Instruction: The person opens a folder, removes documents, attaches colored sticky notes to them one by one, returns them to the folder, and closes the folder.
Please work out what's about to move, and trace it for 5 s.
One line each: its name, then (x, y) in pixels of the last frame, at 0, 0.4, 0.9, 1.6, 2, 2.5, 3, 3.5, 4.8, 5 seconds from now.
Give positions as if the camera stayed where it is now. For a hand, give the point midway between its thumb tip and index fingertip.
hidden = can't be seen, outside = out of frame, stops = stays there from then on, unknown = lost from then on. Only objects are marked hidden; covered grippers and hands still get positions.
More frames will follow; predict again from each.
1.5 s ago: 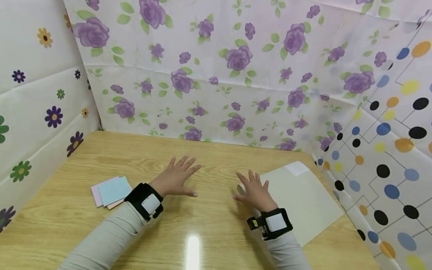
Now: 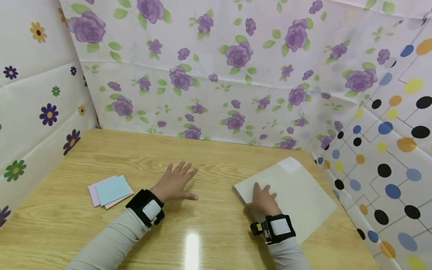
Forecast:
beige clip folder: (288, 197) (278, 194) (265, 189) (249, 185) (246, 185) (246, 183) (246, 183) (246, 183) (252, 177) (249, 176)
left hand: (196, 182) (197, 183) (200, 188) (210, 202) (209, 203) (212, 207) (215, 208) (218, 208) (213, 213) (210, 205)
right hand: (248, 193) (242, 196) (233, 201) (221, 205) (220, 206) (224, 207) (242, 196) (276, 194) (284, 178) (281, 171)

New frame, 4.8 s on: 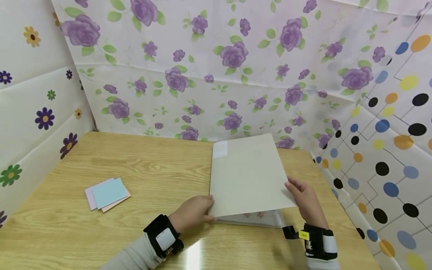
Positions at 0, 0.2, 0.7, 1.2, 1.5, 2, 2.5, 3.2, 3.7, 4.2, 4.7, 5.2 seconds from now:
beige clip folder: (248, 177) (246, 177) (234, 173) (221, 172) (215, 171) (215, 175) (214, 175) (212, 174) (205, 171) (201, 170) (199, 174) (199, 176)
left hand: (210, 214) (208, 206) (204, 208) (200, 204) (202, 175) (216, 159) (212, 157) (205, 153) (182, 144) (151, 141) (126, 157) (124, 167)
right hand: (281, 178) (278, 171) (248, 166) (221, 164) (216, 162) (213, 163) (220, 171) (231, 210) (231, 211) (234, 210) (237, 202) (239, 201)

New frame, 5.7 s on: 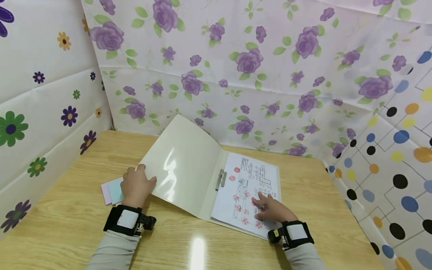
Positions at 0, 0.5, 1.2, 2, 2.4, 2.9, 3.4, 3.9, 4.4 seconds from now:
beige clip folder: (211, 180) (212, 183) (212, 193) (211, 198) stops
left hand: (149, 171) (169, 180) (184, 188) (218, 194) (220, 194) (220, 195) (220, 195) (216, 185) (220, 177)
right hand: (249, 205) (251, 208) (256, 220) unknown

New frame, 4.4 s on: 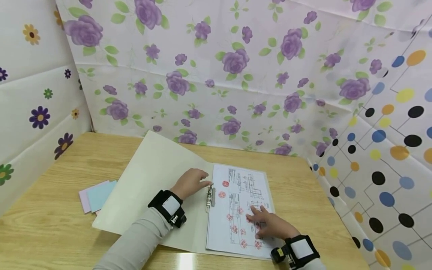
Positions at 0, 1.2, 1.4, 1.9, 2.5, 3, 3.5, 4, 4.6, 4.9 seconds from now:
beige clip folder: (199, 200) (200, 199) (200, 199) (199, 199) (192, 192) (186, 187) (183, 186) stops
stack of white documents with red stamps: (239, 207) (239, 207) (239, 207) (239, 207) (231, 197) (225, 190) (223, 187) (223, 186) (231, 190) (233, 191)
left hand: (208, 179) (209, 179) (208, 183) (208, 183) (194, 184) (163, 177) (131, 166) (111, 172) stops

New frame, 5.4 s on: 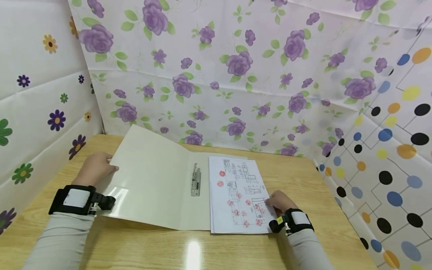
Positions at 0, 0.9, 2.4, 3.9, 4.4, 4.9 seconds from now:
beige clip folder: (186, 185) (185, 185) (185, 184) (203, 187) (216, 181) (226, 186)
stack of white documents with red stamps: (238, 192) (255, 192) (264, 174) (290, 139) (285, 129) (274, 140)
left hand: (117, 164) (107, 168) (123, 151) (179, 175) (194, 188) (194, 199)
right hand: (264, 202) (279, 205) (285, 190) (318, 158) (316, 151) (304, 157)

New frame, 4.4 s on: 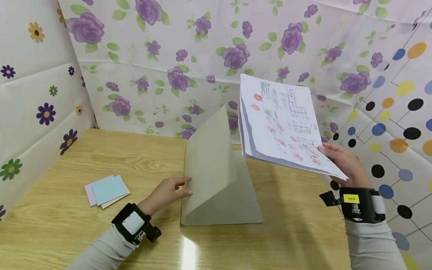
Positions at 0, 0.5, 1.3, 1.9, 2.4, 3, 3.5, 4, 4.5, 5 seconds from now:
beige clip folder: (213, 176) (223, 181) (226, 185) (248, 179) (248, 179) (248, 179) (248, 179) (240, 181) (254, 183) (274, 191)
stack of white documents with red stamps: (282, 124) (271, 135) (247, 157) (232, 169) (229, 174) (210, 171) (202, 173) (195, 175) (195, 176) (193, 179)
left hand: (191, 184) (191, 194) (193, 186) (194, 174) (193, 178) (172, 177) (164, 178) (158, 181) (160, 182) (160, 185)
right hand: (312, 146) (300, 153) (272, 172) (259, 179) (259, 178) (262, 179) (261, 190) (264, 198) (285, 208) (305, 221)

